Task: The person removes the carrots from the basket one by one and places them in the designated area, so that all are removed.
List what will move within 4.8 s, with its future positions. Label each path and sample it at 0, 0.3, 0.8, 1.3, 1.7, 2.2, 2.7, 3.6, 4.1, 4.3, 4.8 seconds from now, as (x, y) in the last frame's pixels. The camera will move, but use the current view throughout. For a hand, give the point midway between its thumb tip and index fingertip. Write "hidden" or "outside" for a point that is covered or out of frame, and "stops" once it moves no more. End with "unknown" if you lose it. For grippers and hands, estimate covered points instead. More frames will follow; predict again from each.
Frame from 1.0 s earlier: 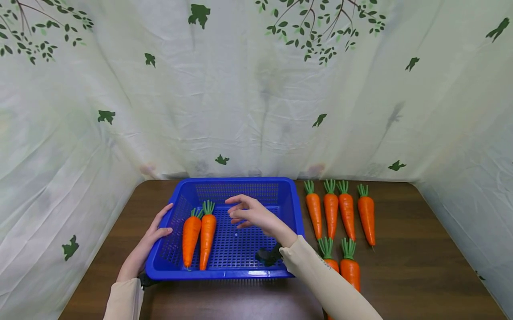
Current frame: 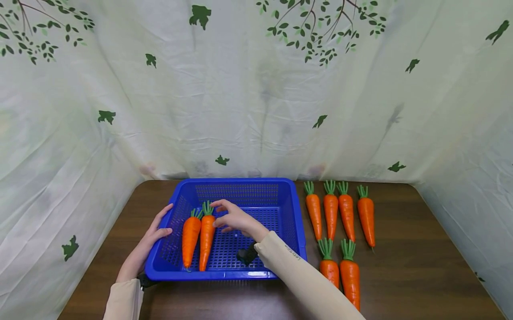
orange carrot with green top: (207, 235) (207, 235) (207, 235) (206, 235) (207, 234) (205, 229) (206, 222) (225, 219) (243, 221) (249, 222) (264, 225)
right hand: (204, 216) (203, 220) (201, 223) (197, 226) (198, 225) (196, 219) (198, 210) (216, 203) (233, 204) (240, 204) (254, 207)

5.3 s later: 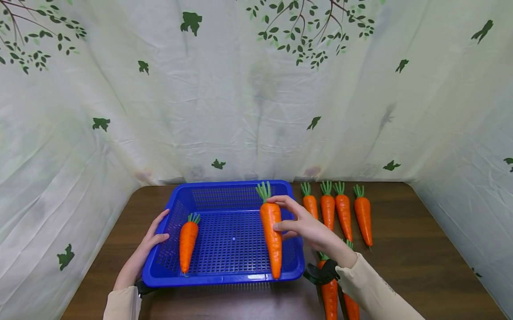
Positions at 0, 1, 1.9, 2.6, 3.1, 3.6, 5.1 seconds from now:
orange carrot with green top: (273, 231) (309, 238) (337, 251) (360, 263) (370, 274) (373, 281) (370, 286)
right hand: (263, 212) (301, 219) (330, 231) (353, 243) (362, 255) (365, 264) (359, 274)

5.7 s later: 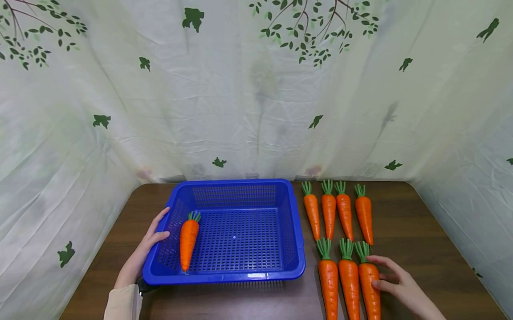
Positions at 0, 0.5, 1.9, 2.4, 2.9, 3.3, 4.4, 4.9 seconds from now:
right hand: (361, 267) (362, 251) (290, 223) (266, 223) (242, 224) (228, 222) (203, 220) (196, 222)

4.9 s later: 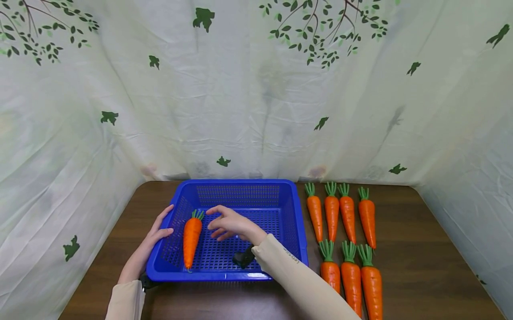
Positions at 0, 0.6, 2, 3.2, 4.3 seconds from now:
orange carrot with green top: (192, 238) (192, 238) (192, 239) (202, 223) (243, 223)
right hand: (200, 220) (191, 224) (183, 226) (192, 207) (232, 204)

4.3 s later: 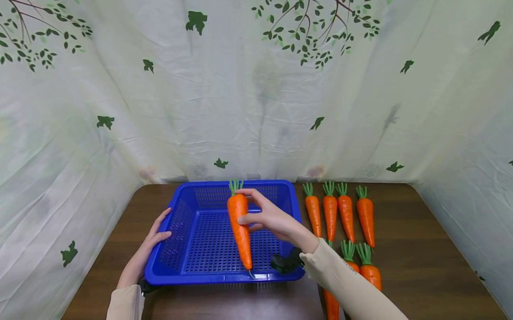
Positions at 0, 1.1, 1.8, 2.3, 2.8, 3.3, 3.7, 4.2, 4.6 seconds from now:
orange carrot with green top: (240, 225) (275, 229) (293, 232) (313, 234) (332, 240) (345, 246) (355, 250) (371, 258) (382, 264)
right hand: (229, 206) (265, 209) (285, 211) (303, 213) (323, 218) (337, 223) (346, 226) (362, 233) (374, 239)

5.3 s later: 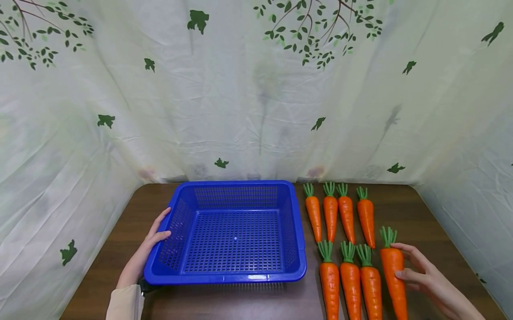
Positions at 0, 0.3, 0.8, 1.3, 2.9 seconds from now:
orange carrot with green top: (394, 276) (395, 283) (394, 287) stops
right hand: (384, 254) (386, 266) (385, 274) (381, 275) (378, 272)

